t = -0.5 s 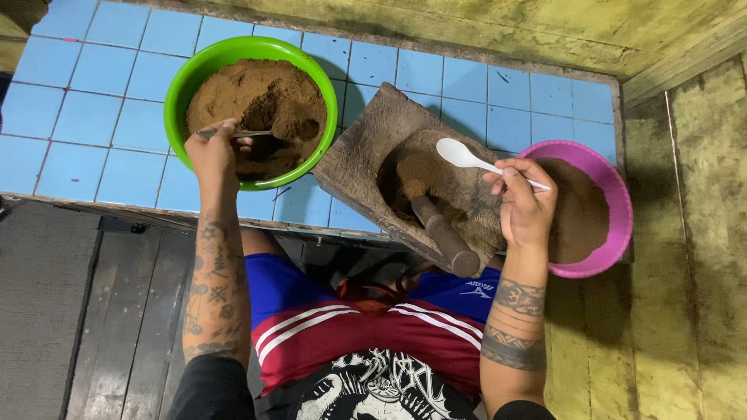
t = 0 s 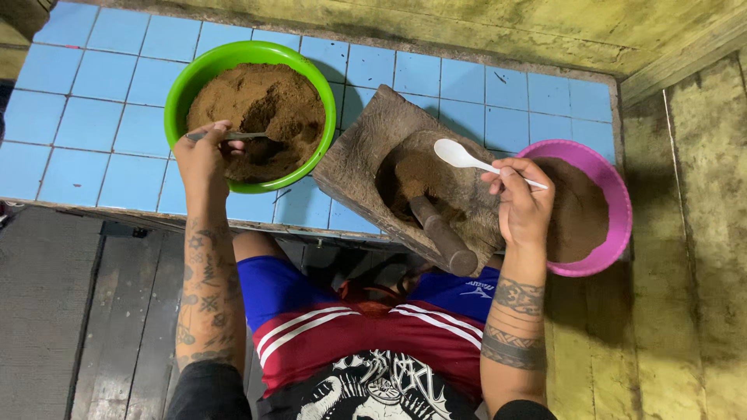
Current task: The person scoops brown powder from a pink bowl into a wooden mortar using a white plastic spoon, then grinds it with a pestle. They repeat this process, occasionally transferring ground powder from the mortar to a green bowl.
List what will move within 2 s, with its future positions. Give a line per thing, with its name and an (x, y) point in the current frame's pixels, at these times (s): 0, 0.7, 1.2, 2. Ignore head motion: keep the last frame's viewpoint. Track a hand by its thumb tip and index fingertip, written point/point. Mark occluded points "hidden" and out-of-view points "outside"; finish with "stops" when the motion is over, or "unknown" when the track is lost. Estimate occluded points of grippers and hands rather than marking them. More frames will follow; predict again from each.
metal spoon: (244, 135) (282, 109) (373, 138) (383, 147)
left hand: (222, 127)/(229, 126) (259, 95)/(266, 94) (356, 123)/(363, 124) (369, 130)/(377, 128)
right hand: (501, 172)/(497, 165) (501, 170)/(497, 164) (512, 174)/(506, 166) (488, 174)/(477, 165)

